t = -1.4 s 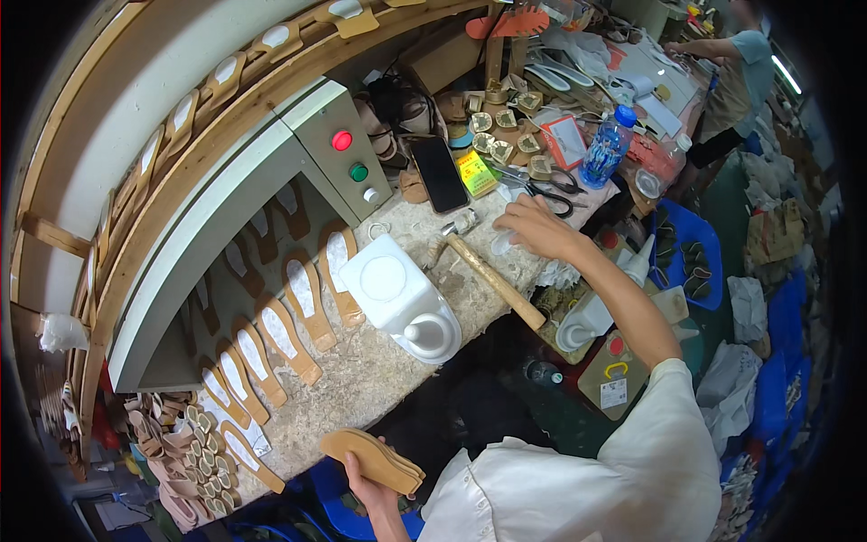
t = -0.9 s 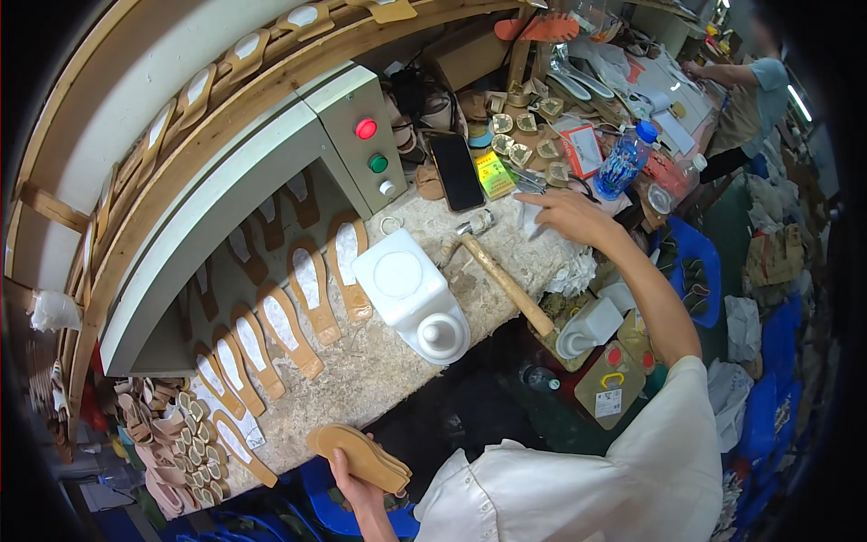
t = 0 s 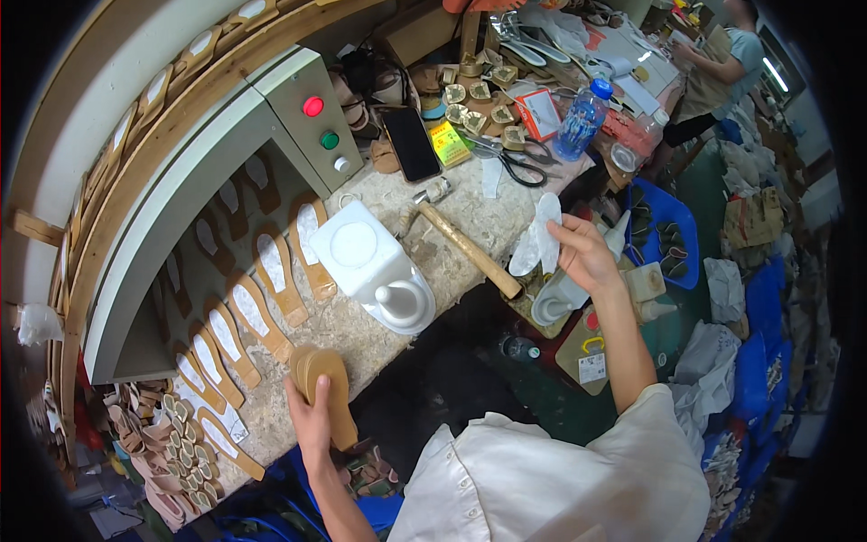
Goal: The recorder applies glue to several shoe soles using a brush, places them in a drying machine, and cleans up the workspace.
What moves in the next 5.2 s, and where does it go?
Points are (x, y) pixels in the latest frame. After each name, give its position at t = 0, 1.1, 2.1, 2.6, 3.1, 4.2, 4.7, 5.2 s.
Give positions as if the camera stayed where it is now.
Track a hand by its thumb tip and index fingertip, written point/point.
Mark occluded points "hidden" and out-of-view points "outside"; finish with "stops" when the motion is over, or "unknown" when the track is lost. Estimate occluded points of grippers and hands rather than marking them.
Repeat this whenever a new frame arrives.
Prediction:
bunch of white pads: (538, 237) (516, 358) (506, 352) (472, 368) (482, 348) (317, 424) (279, 421) (279, 421)
single white pad: (490, 178) (490, 178) (490, 178) (496, 178) (482, 287) hidden hidden hidden
left hand: (316, 376)/(303, 364) (511, 353)/(512, 347) (488, 351)/(505, 347) (454, 362)/(463, 358) (463, 343)/(478, 340) (308, 417)/(302, 407) (257, 409)/(239, 400) (158, 424)/(155, 419)
right hand: (555, 224)/(541, 220) (530, 363)/(522, 351) (509, 355)/(506, 330) (489, 179)/(494, 176) (518, 304)/(512, 296) (390, 430)/(372, 414) (416, 402)/(407, 394) (407, 408)/(406, 404)

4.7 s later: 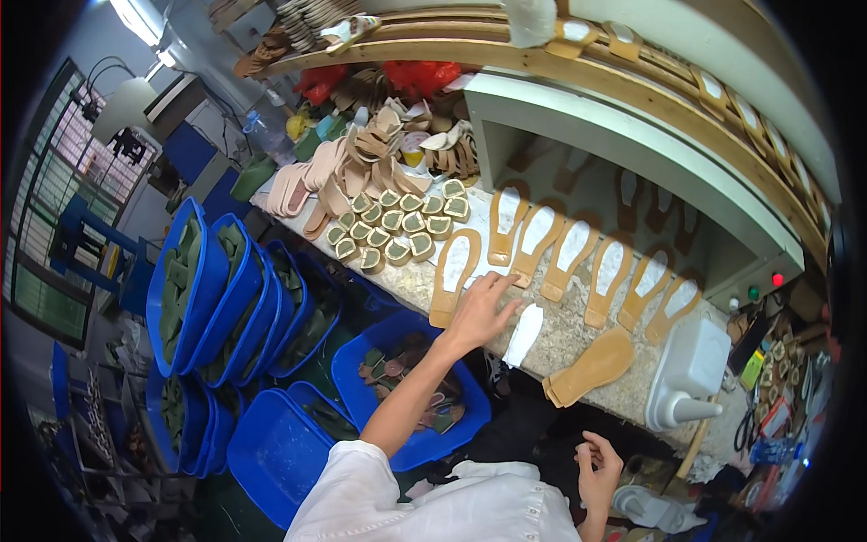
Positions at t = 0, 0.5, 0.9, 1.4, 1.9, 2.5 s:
single white pad: hidden hidden hidden (416, 80) (526, 343) (524, 357)
left hand: (518, 304)/(515, 281) (427, 181)/(426, 175) (418, 117)/(415, 111) (408, 102)/(405, 99) (522, 359)/(528, 330) (393, 156)/(393, 151)
right hand: (581, 448)/(583, 437) (579, 446)/(577, 441) (575, 439)/(577, 432) (580, 430)/(579, 425) (553, 444)/(555, 436) (564, 432)/(564, 425)

